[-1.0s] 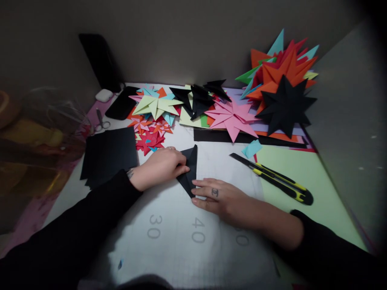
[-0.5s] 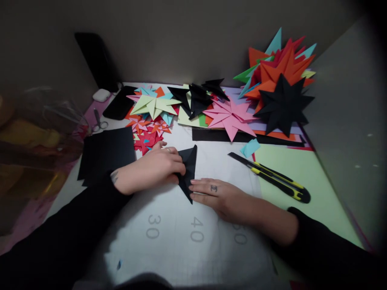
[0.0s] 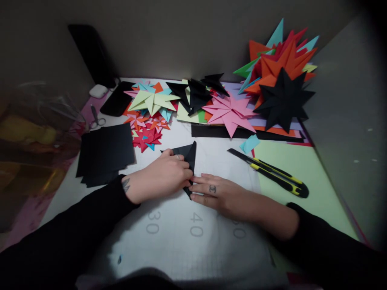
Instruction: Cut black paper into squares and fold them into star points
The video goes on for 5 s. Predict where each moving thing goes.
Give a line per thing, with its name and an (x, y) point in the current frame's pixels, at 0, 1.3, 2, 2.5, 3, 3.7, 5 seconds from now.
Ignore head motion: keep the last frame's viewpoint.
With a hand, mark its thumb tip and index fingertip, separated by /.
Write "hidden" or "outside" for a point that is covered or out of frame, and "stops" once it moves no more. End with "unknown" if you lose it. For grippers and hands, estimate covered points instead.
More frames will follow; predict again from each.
folded black paper triangle: (187, 161) (185, 164) (197, 176) (200, 165) (190, 159) (193, 159) (195, 159)
left hand: (190, 180)/(182, 183) (196, 202)/(199, 205) unknown
right hand: (203, 202)/(190, 199) (206, 185)/(194, 179) (211, 206)/(206, 203) (211, 187)/(206, 188) (203, 192)/(192, 188) (204, 194)/(191, 191) (201, 196)/(189, 192)

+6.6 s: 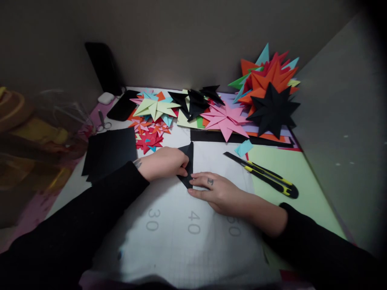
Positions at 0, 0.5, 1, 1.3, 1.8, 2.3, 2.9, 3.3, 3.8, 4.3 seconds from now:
folded black paper triangle: (188, 161) (188, 162) (185, 162) (184, 160) (183, 159) (180, 161) stops
left hand: (185, 173)/(181, 171) (187, 173)/(181, 170) (181, 167)/(177, 161) (178, 162)/(175, 161) (178, 161)/(170, 152) (150, 151)/(159, 139) (174, 196)/(181, 184) (162, 179)/(170, 169) (157, 167)/(168, 156) (183, 213)/(193, 185)
right hand: (205, 193)/(189, 193) (200, 197)/(187, 195) (195, 204)/(191, 201) (196, 204)/(193, 202) (195, 206)/(195, 204) (198, 202)/(187, 198) (199, 202)/(187, 196) (198, 202)/(186, 197) (200, 202)/(185, 195) (208, 204)/(196, 207)

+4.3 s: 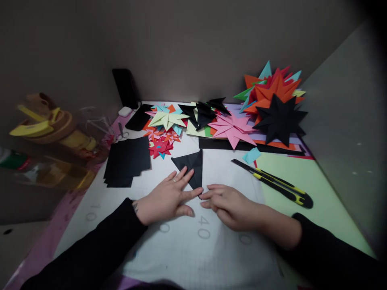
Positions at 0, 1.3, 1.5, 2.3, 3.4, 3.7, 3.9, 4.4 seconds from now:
folded black paper triangle: (192, 167) (207, 179) (207, 172) (223, 194) (209, 124) (210, 127) (206, 131) (198, 141)
left hand: (193, 216)/(203, 190) (201, 158)/(204, 160) (204, 147)/(204, 150) (210, 152)/(211, 155) (212, 147)/(202, 153) (213, 152)/(206, 156) (211, 153)/(208, 155) (203, 149)/(203, 146)
right hand: (218, 208)/(206, 210) (221, 166)/(219, 168) (216, 158)/(219, 157) (214, 162)/(222, 172) (227, 147)/(226, 139) (222, 149)/(222, 138) (220, 151)/(221, 148) (217, 154)/(211, 147)

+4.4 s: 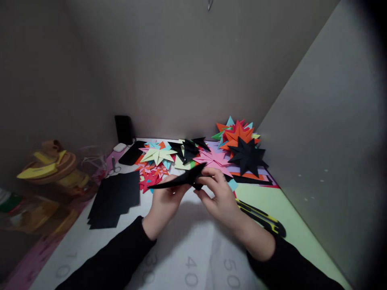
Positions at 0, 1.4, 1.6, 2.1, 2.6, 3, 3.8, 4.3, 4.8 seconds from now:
folded black paper triangle: (183, 178) (180, 171) (185, 169) (205, 164) (221, 169) (232, 214) (215, 167) (212, 166) (226, 169)
left hand: (188, 185)/(188, 182) (197, 188)/(193, 194) (198, 189)/(194, 180) (199, 193)/(196, 193) (192, 190)/(192, 187) (195, 200)/(201, 193) (192, 194)/(202, 191) (194, 195)/(199, 190) (195, 193)/(195, 192)
right hand: (199, 189)/(194, 183) (197, 193)/(206, 191) (196, 193)/(201, 185) (208, 180)/(209, 187) (202, 183)/(204, 184) (212, 191)/(205, 192) (203, 186)/(203, 188) (202, 186)/(204, 183) (206, 186)/(205, 188)

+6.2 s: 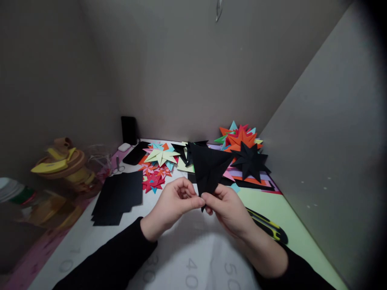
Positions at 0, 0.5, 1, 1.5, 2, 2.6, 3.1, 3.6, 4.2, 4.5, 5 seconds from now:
folded black paper triangle: (207, 168) (201, 172) (193, 166) (194, 161) (207, 164) (257, 206) (198, 215) (209, 229) (214, 234) (223, 237) (213, 176)
left hand: (206, 203)/(193, 195) (195, 187)/(190, 198) (188, 181)/(183, 192) (198, 188)/(191, 197) (200, 197)/(197, 204) (207, 199)/(206, 192) (198, 197)/(197, 189) (202, 197)/(202, 194) (202, 198)/(206, 193) (201, 203)/(204, 197) (190, 183)/(183, 182)
right hand: (200, 195)/(204, 200) (197, 196)/(199, 200) (194, 201)/(199, 208) (196, 197)/(202, 206) (201, 191)/(205, 195) (213, 198)/(214, 196) (215, 190)/(210, 175) (205, 198)/(205, 206) (206, 197)/(208, 209) (200, 197)/(200, 205) (252, 174)/(248, 175)

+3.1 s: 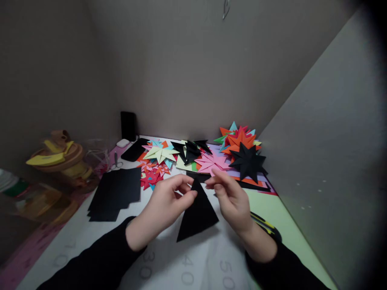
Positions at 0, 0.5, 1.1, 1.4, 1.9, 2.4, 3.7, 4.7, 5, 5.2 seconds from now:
folded black paper triangle: (198, 213) (208, 227) (213, 232) (222, 235) (214, 175) (217, 171) (220, 170) (231, 173) stops
left hand: (198, 195)/(197, 187) (203, 195)/(202, 192) (203, 196)/(206, 191) (200, 201)/(204, 195) (190, 181)/(183, 179) (197, 191)/(198, 185) (198, 197)/(201, 181) (206, 204)/(210, 190) (204, 203)/(208, 189) (203, 202)/(209, 188)
right hand: (215, 189)/(211, 173) (205, 196)/(205, 204) (206, 195)/(207, 207) (200, 195)/(199, 203) (253, 174)/(249, 175) (214, 185)/(215, 188) (214, 195)/(213, 193) (214, 200)/(217, 203) (216, 197)/(219, 203) (216, 195)/(219, 201)

